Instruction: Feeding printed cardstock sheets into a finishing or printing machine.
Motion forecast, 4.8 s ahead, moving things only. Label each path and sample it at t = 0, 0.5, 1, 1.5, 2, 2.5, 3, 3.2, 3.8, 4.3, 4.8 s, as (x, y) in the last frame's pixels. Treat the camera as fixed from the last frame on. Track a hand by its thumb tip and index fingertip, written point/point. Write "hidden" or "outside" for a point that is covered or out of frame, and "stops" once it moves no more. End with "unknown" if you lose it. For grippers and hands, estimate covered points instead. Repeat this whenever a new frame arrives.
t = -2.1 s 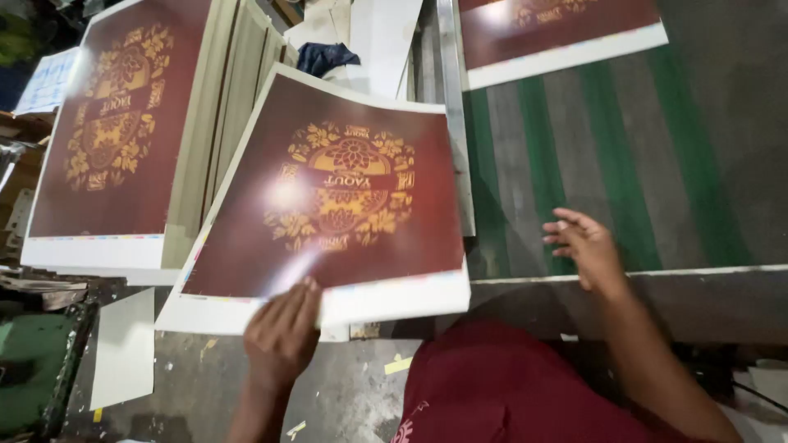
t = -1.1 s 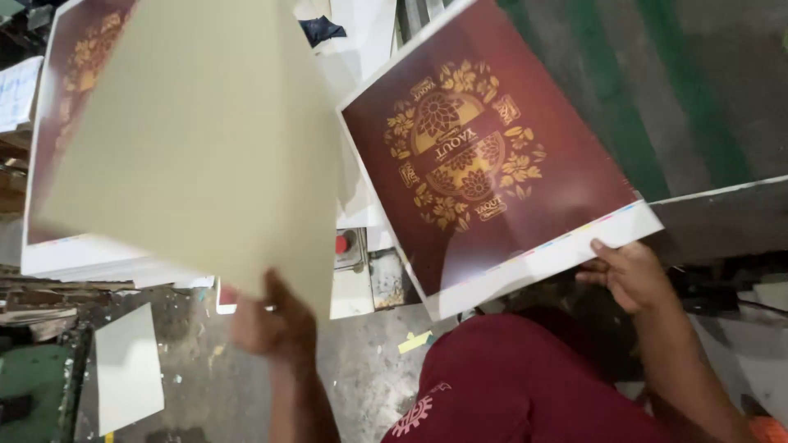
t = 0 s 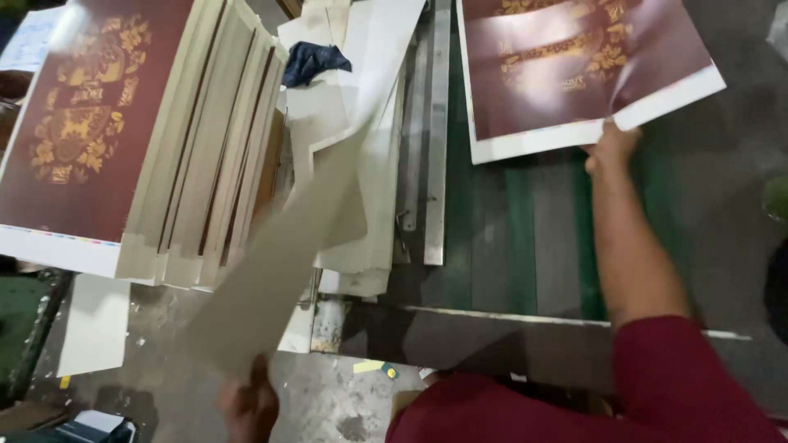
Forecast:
maroon and gold printed sheet: (569, 47) outside (499, 14) hidden hidden hidden hidden hidden hidden hidden hidden
maroon and gold printed sheet: (281, 265) (200, 234) (280, 272) (437, 217) (500, 91) (323, 258) (323, 258) (323, 258) hidden hidden hidden
maroon and gold printed sheet: (281, 265) (202, 229) (291, 262) (171, 216) (219, 220) (278, 232) (390, 302) (461, 279) (507, 176) (441, 160) (441, 160)
maroon and gold printed sheet: (86, 98) (86, 98) (86, 98) (86, 98) (86, 98) (86, 98) (86, 98) (86, 98) (70, 165) (79, 209) (297, 223)
left hand: (263, 365)/(262, 364) (303, 385)/(296, 354) (415, 317)/(411, 318) (223, 333)/(220, 344) (253, 342)/(251, 345) (373, 339)/(375, 303) (295, 327)/(289, 303) (115, 308)/(61, 306) (88, 329)/(81, 327) (158, 338)/(163, 344) (438, 379)/(412, 363)
right hand: (604, 119)/(617, 110) (576, 49)/(581, 49) (486, 297)/(473, 282) (576, 268)/(579, 258) (567, 161)/(570, 156) (494, 266)/(496, 230) (559, 330)/(564, 320) (600, 336)/(608, 327) (600, 226)/(605, 221) (514, 281)/(516, 266) (453, 334)/(453, 321)

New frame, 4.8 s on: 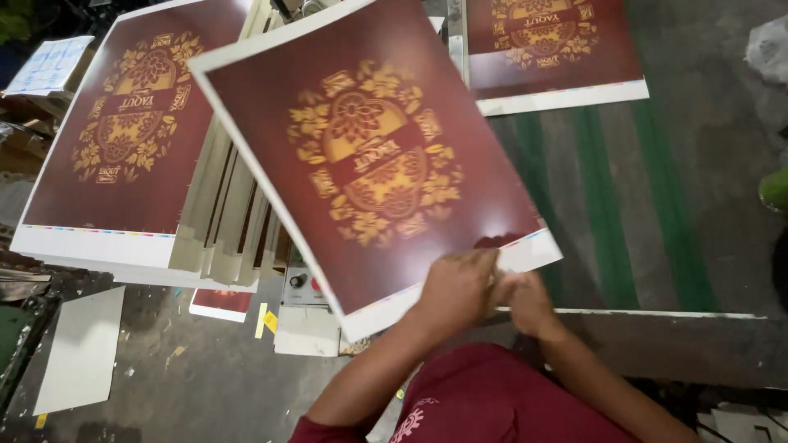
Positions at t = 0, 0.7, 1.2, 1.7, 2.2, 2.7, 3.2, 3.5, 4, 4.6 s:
maroon and gold printed sheet: (373, 154) (572, 166) (565, 111) (533, 66) (533, 66) hidden hidden hidden hidden hidden
maroon and gold printed sheet: (133, 108) (133, 108) (176, 109) (271, 152) (397, 164) (565, 170) (571, 138) (570, 93) stops
maroon and gold printed sheet: hidden hidden hidden (82, 151) (82, 151) (82, 151) (177, 119) (169, 145) (338, 166) (538, 171)
left hand: (514, 274)/(488, 264) (175, 241)/(137, 240) (127, 251)/(126, 265) (368, 242)/(367, 252) (388, 231)/(383, 230) (179, 238)/(142, 241) (130, 234)/(121, 255) (165, 234)/(170, 251) (485, 233)/(479, 233) (213, 222)/(173, 220)
right hand: (494, 278)/(492, 268) (651, 280)/(660, 267) (632, 195)/(633, 190) (499, 251)/(496, 236) (537, 264)/(536, 255) (663, 296)/(672, 285) (641, 233)/(645, 223) (607, 240)/(620, 232) (457, 295)/(455, 261) (626, 281)/(624, 272)

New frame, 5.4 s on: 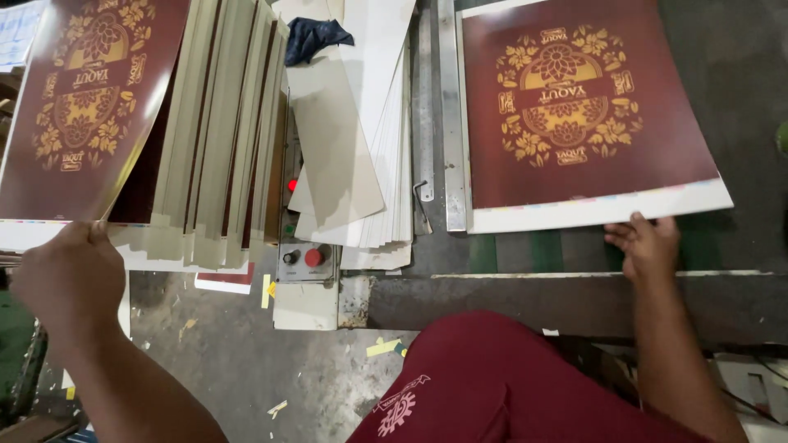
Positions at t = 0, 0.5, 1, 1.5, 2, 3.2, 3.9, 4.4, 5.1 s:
maroon and gold printed sheet: (566, 96) outside outside outside hidden hidden hidden hidden hidden
maroon and gold printed sheet: (92, 84) (36, 115) (293, 124) (514, 109) (574, 118) outside outside hidden hidden
maroon and gold printed sheet: hidden (26, 81) (26, 81) (26, 81) (69, 70) (288, 103) (543, 121) (553, 103) (424, 17)
maroon and gold printed sheet: hidden hidden hidden hidden hidden (54, 75) (54, 75) (68, 74) (167, 116)
left hand: (91, 234)/(86, 250) (160, 226)/(170, 236) (497, 220)/(475, 217) (181, 176)/(155, 171) (129, 226)/(105, 236) (479, 209)/(461, 208) (147, 211)/(101, 211) (73, 212)/(68, 226) (326, 196)/(330, 205)
right hand: (636, 211)/(640, 199) (581, 189)/(583, 178) (463, 240)/(458, 223) (611, 228)/(614, 217) (652, 242)/(660, 230) (459, 238)/(459, 225) (644, 246)/(649, 234) (639, 224)/(644, 215) (508, 224)/(507, 205)

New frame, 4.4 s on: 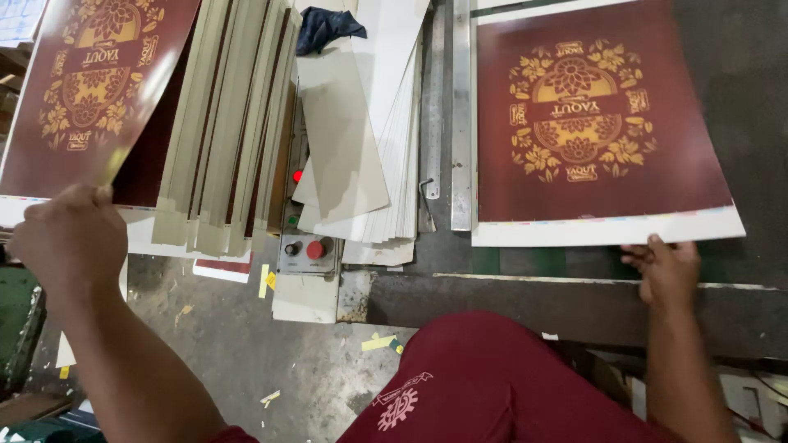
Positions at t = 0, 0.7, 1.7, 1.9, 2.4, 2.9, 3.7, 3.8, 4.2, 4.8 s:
maroon and gold printed sheet: (579, 111) (478, 24) (478, 24) (478, 24) (478, 24) (478, 24) hidden hidden hidden hidden
maroon and gold printed sheet: (101, 64) (216, 110) (533, 132) (560, 135) (542, 119) (457, 2) (457, 2) (457, 2) (457, 2) hidden
maroon and gold printed sheet: hidden (40, 101) (40, 101) (40, 101) (50, 101) outside (416, 126) (466, 115) (580, 135) (571, 83)
maroon and gold printed sheet: hidden hidden hidden hidden hidden hidden (55, 68) (55, 68) (55, 68) (74, 79)
left hand: (98, 199)/(91, 213) (351, 194)/(354, 203) (133, 213)/(60, 224) (147, 221)/(115, 228) (142, 230)/(132, 243) (164, 221)/(174, 214) (248, 198)/(239, 191) (188, 206)/(149, 197) (138, 213)/(102, 214) (91, 224)/(91, 231)
right hand: (653, 234)/(658, 226) (522, 229)/(522, 210) (619, 265)/(621, 255) (642, 255)/(647, 243) (646, 207)/(647, 196) (582, 202)/(583, 189) (573, 230)/(572, 217) (603, 234)/(605, 219) (682, 263)/(692, 250) (654, 180)/(660, 170)

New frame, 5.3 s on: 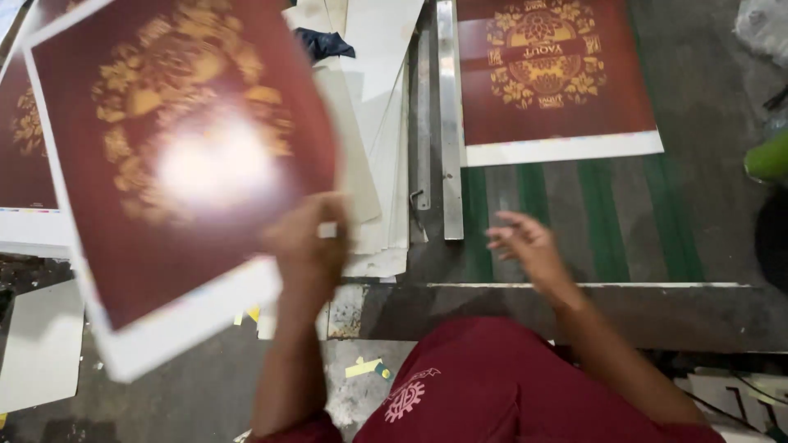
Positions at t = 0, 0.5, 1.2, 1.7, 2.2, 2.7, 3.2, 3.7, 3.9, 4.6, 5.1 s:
maroon and gold printed sheet: (191, 117) (379, 147) (565, 151) (553, 111) (535, 23) (535, 23) (535, 23) hidden hidden hidden hidden
maroon and gold printed sheet: (22, 129) (22, 129) (22, 129) (114, 74) (213, 112) (369, 134) (562, 143) (556, 142) (549, 120) (556, 65) (556, 65)
maroon and gold printed sheet: hidden hidden hidden hidden (41, 99) (41, 99) (41, 99) (152, 84) (137, 80) (303, 131) (457, 130)
left hand: (337, 206)/(339, 206) (449, 225)/(430, 213) (134, 236)/(105, 246) (70, 234)/(75, 251) (376, 212)/(373, 215) (488, 238)/(463, 217) (161, 214)/(111, 215) (127, 223)/(111, 225) (78, 224)/(82, 233) (473, 222)/(460, 227) (279, 201)/(279, 197)
right hand: (505, 232)/(500, 215) (521, 249)/(519, 240) (658, 274)/(667, 261) (622, 213)/(623, 206) (506, 244)/(499, 228) (519, 242)/(514, 235) (646, 269)/(651, 261) (631, 251)/(634, 243) (621, 230)/(619, 225) (451, 280)/(443, 256) (564, 246)/(563, 235)

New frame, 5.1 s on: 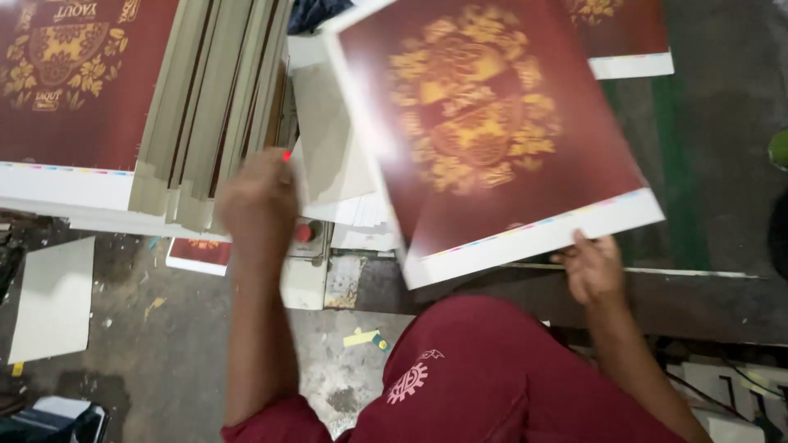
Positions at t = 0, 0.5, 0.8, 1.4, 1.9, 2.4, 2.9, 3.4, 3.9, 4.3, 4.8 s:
maroon and gold printed sheet: (474, 101) (600, 131) (586, 127) (568, 56) (568, 56) (568, 56) (568, 56) hidden hidden hidden hidden
maroon and gold printed sheet: (68, 31) (68, 31) (94, 48) (68, 33) (314, 107) (519, 94) (583, 123) (575, 83) outside stops
maroon and gold printed sheet: hidden hidden hidden hidden (41, 6) (41, 6) (41, 6) (80, 20) (227, 78) (416, 94) (563, 128)
left hand: (283, 171)/(283, 167) (134, 208)/(89, 205) (121, 197)/(109, 203) (120, 185)/(131, 199) (512, 223)/(499, 221) (188, 171)/(132, 163) (135, 183)/(118, 189) (115, 167)/(104, 181) (390, 185)/(392, 190) (511, 230)/(494, 213) (207, 193)/(163, 173)
right hand: (578, 230)/(577, 219) (680, 258)/(686, 246) (659, 253)/(665, 241) (610, 212)/(621, 202) (474, 242)/(472, 231) (606, 235)/(608, 223) (655, 244)/(665, 231) (632, 209)/(634, 202) (508, 230)/(504, 208) (515, 244)/(509, 238) (638, 262)/(644, 252)

